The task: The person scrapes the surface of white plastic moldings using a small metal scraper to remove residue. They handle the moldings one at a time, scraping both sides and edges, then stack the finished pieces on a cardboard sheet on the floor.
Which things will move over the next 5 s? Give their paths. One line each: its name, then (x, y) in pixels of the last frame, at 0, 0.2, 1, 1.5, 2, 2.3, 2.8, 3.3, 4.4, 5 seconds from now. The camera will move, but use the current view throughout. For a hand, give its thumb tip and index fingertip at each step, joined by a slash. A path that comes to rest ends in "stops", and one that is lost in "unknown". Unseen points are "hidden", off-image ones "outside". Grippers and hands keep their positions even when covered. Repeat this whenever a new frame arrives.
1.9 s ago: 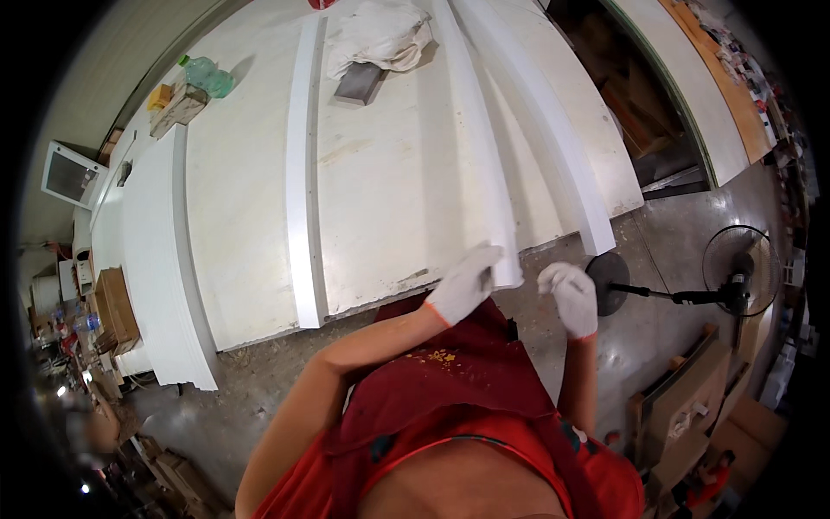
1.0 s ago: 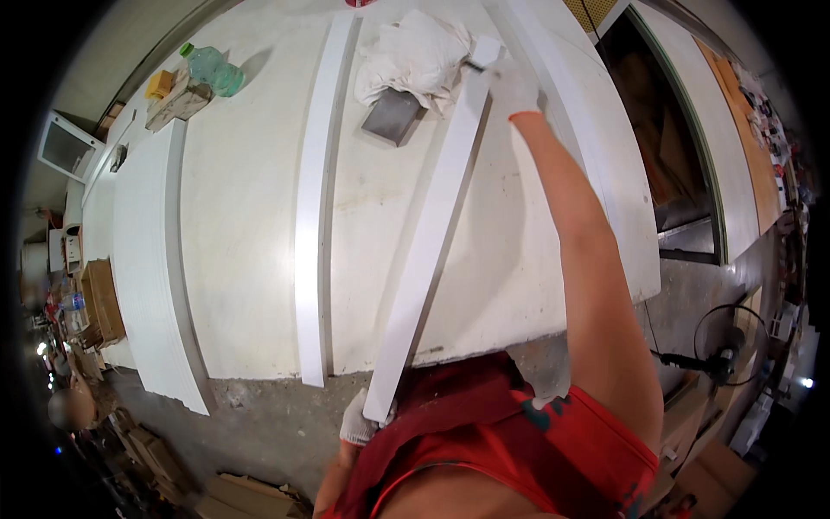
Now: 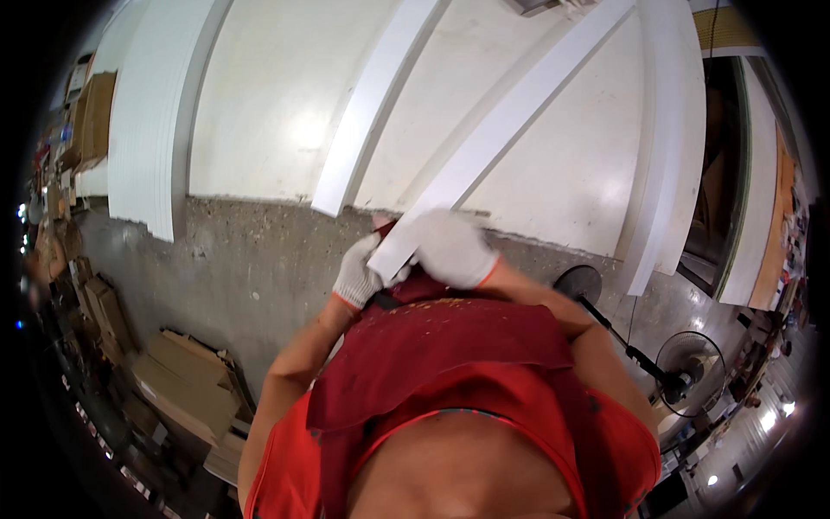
white molding strip: (508, 123) (492, 140) (499, 122) (529, 109) (525, 104) (532, 96) (506, 130) (495, 136) (524, 115) (529, 120)
small metal scraper blade: (571, 51) (541, 86) hidden hidden (593, 29) outside hidden hidden (642, 9) hidden
left hand: (375, 236)/(406, 241) (379, 229)/(415, 230) (375, 218)/(415, 221) (399, 271)/(407, 237) (385, 280)/(395, 243) (391, 281)/(393, 245) (362, 244)/(395, 237) (379, 239)/(400, 245) (370, 274)/(378, 253) (372, 268)/(382, 248)
right hand: (425, 237)/(421, 227) (524, 129)/(525, 119) (393, 268)/(389, 252) (395, 255)/(391, 243) (599, 46)/(603, 41) (645, 5)/(646, 7) (568, 86)/(561, 68) (420, 253)/(408, 239) (644, 18)/(645, 19) (499, 178)/(483, 155)

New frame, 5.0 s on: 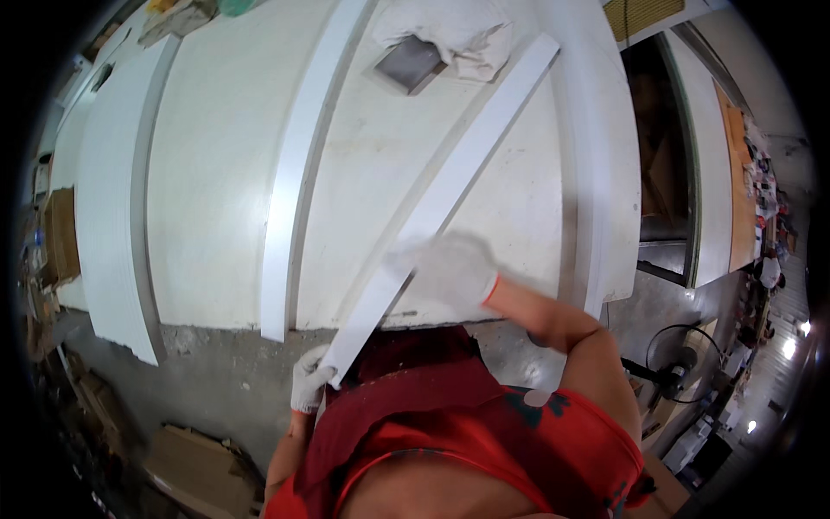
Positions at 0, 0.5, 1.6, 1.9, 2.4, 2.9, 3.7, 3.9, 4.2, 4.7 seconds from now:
white molding strip: (447, 192) (422, 227) (409, 249) (405, 254) (419, 241) (412, 246) (409, 252) (401, 249) (417, 237) (428, 207)
small metal scraper blade: hidden hidden hidden hidden hidden hidden (361, 366) (407, 287) (428, 225) (462, 131)
left hand: (330, 370)/(336, 349) (302, 341)/(350, 337) (331, 330)/(347, 332) (329, 335)/(348, 337) (331, 331)/(350, 332) (329, 336)/(347, 342) (334, 337)/(358, 342) (326, 344)/(353, 333) (340, 361)/(332, 342) (327, 365)/(319, 345)
right hand: (419, 273)/(401, 253) (383, 303)/(376, 293) (340, 377)/(323, 370) (350, 372)/(332, 365) (350, 378)/(341, 372) (354, 378)/(341, 375) (382, 366)/(364, 361) (421, 307)/(417, 297) (335, 360)/(323, 350) (479, 152)/(476, 137)

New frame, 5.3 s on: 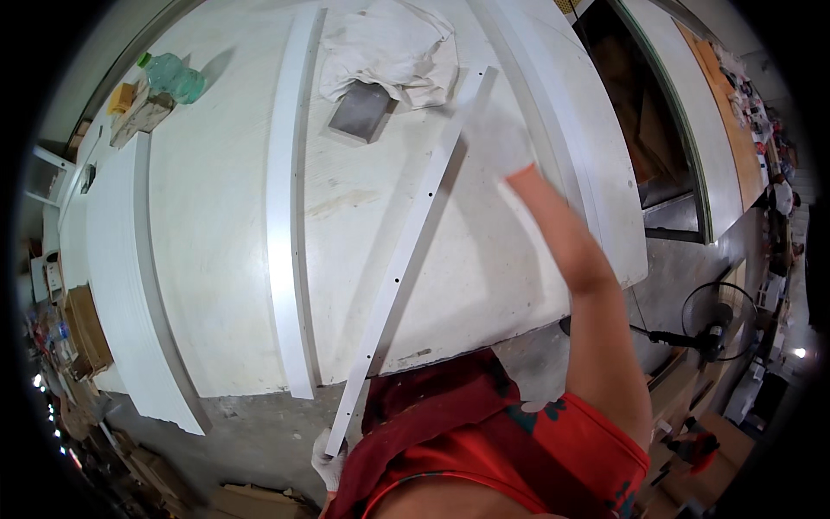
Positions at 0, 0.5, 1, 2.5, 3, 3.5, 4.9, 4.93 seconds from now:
white molding strip: (409, 243) (412, 239) (414, 235) (410, 283) (405, 294) (407, 295) (403, 242) (403, 241)
small metal scraper blade: (457, 104) (474, 67) (502, 51) hidden hidden hidden (420, 160) (432, 135)
left hand: (343, 444)/(340, 447) (347, 440)/(342, 436) (347, 440)/(333, 423) (375, 397)/(356, 372) (380, 397)/(362, 364) (377, 393)/(361, 362) (347, 423)/(338, 403) (347, 423)/(339, 403)
right hand: (464, 123)/(463, 106) (486, 76)/(485, 68) (505, 65)/(507, 54) (378, 416)/(358, 412) (386, 381)/(372, 375) (385, 386)/(374, 381) (440, 173)/(441, 164) (452, 148)/(453, 141)

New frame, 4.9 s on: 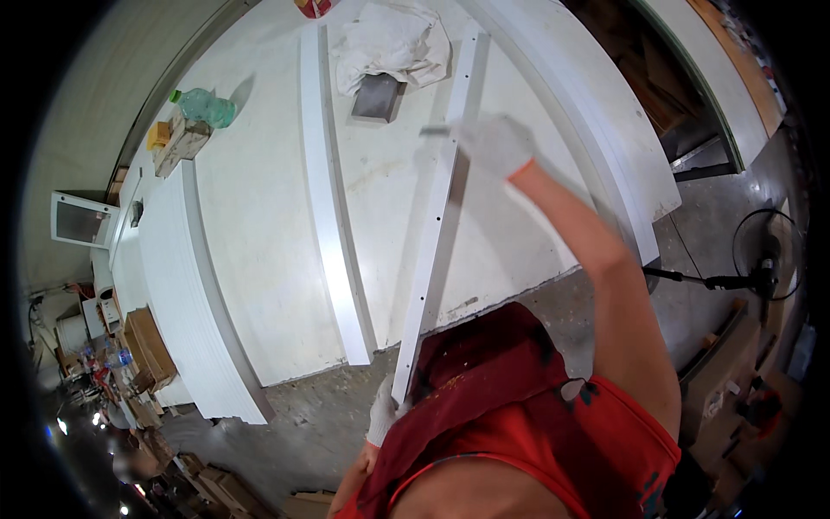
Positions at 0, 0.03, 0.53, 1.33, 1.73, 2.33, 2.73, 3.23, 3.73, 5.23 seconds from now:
white molding strip: (438, 208) (438, 207) (440, 208) (428, 213) (354, 197) (346, 197) stops
white molding strip: (586, 130) (586, 130) (586, 130) (586, 130) (586, 130) (586, 130) (572, 134) (540, 153) (451, 192) (445, 190)
white molding strip: (598, 126) (598, 126) (598, 126) (598, 126) (598, 126) (598, 126) (586, 131) (561, 135) stops
small metal scraper blade: (437, 131) (442, 108) (436, 133) (527, 131) (528, 150) (660, 194) (630, 224) (626, 237) hidden (470, 7)
left hand: (407, 396)/(398, 377) (407, 396)/(399, 377) (409, 400)/(401, 377) (416, 405)/(412, 390) (394, 380)/(394, 369) (368, 345)/(353, 309) (558, 292)/(566, 288) (560, 286)/(566, 280) (450, 354)/(453, 332) (419, 407)/(420, 389)
right hand: (456, 138)/(456, 131) (462, 115)/(463, 110) (470, 119)/(465, 110) (537, 144)/(536, 135) (541, 166)/(543, 154) (661, 210)/(656, 207) (637, 242)/(630, 235) (629, 254)/(622, 247) (448, 330)/(438, 325) (475, 18)/(477, 13)

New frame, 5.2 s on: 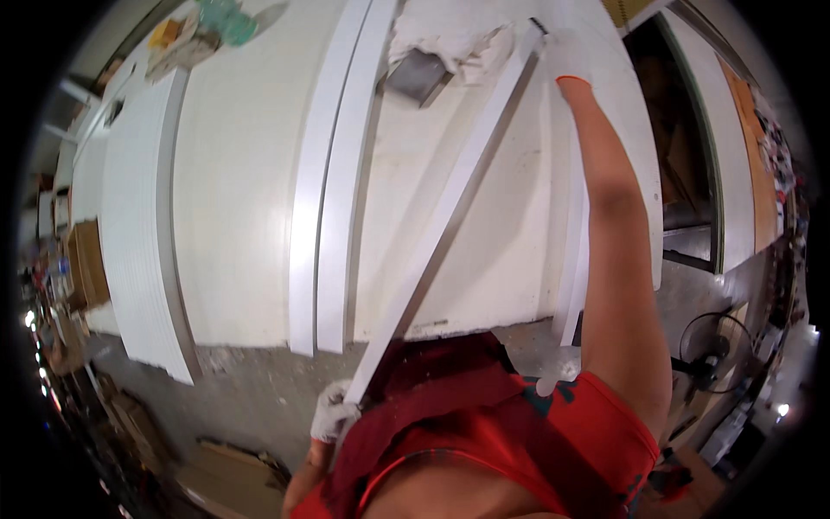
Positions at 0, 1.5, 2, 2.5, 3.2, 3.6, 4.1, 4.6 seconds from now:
white molding strip: (447, 201) (432, 276) (427, 230) (437, 204) (433, 229) (418, 248) (404, 280) (419, 254)
small metal scraper blade: (539, 26) (466, 333) (491, 165) (498, 57) hidden hidden hidden hidden
left hand: (357, 408)/(361, 389) (377, 384)/(392, 347) (351, 357)/(373, 374) (337, 368)/(363, 376) (338, 368)/(366, 374) (344, 354)/(369, 349) (330, 355)/(371, 352) (330, 350)/(383, 345)
right hand: (540, 38)/(543, 34) (471, 353)/(472, 342) (377, 372)/(367, 362) (512, 70)/(511, 62) (494, 114)/(495, 104) (389, 356)/(383, 345) (374, 399)/(361, 390) (374, 401)/(360, 389)

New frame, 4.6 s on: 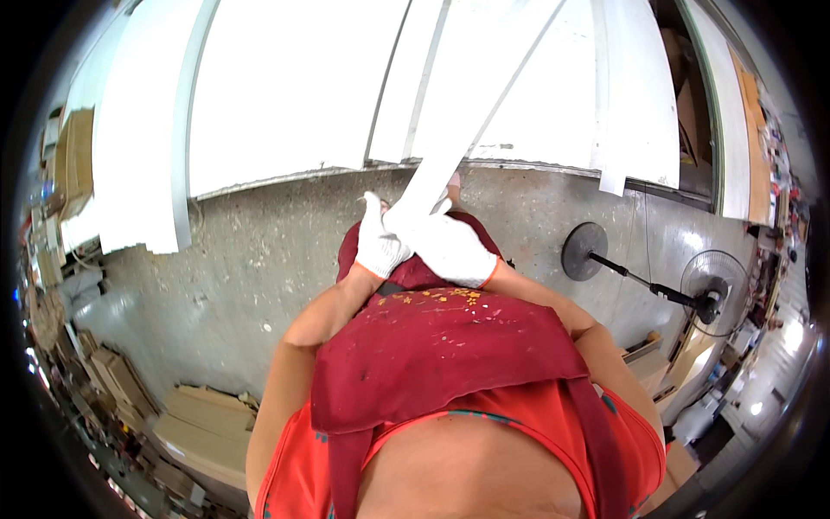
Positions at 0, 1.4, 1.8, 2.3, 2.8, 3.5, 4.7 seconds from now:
white molding strip: (484, 91) (483, 83) (483, 89) (474, 105) (483, 94) (479, 72) (483, 66)
small metal scraper blade: hidden (518, 57) (414, 197) (391, 224) (510, 144) (484, 38) outside
left hand: (366, 190)/(427, 190) (411, 208)/(412, 196) (409, 210)/(413, 192) (347, 187)/(418, 190) (417, 193)/(426, 196) (406, 231)/(413, 218) (394, 245)/(394, 237)
right hand: (420, 245)/(403, 229) (534, 76)/(524, 62) (449, 192)/(425, 183) (419, 233)/(401, 220) (511, 166)/(506, 147) (509, 54)/(497, 41) outside

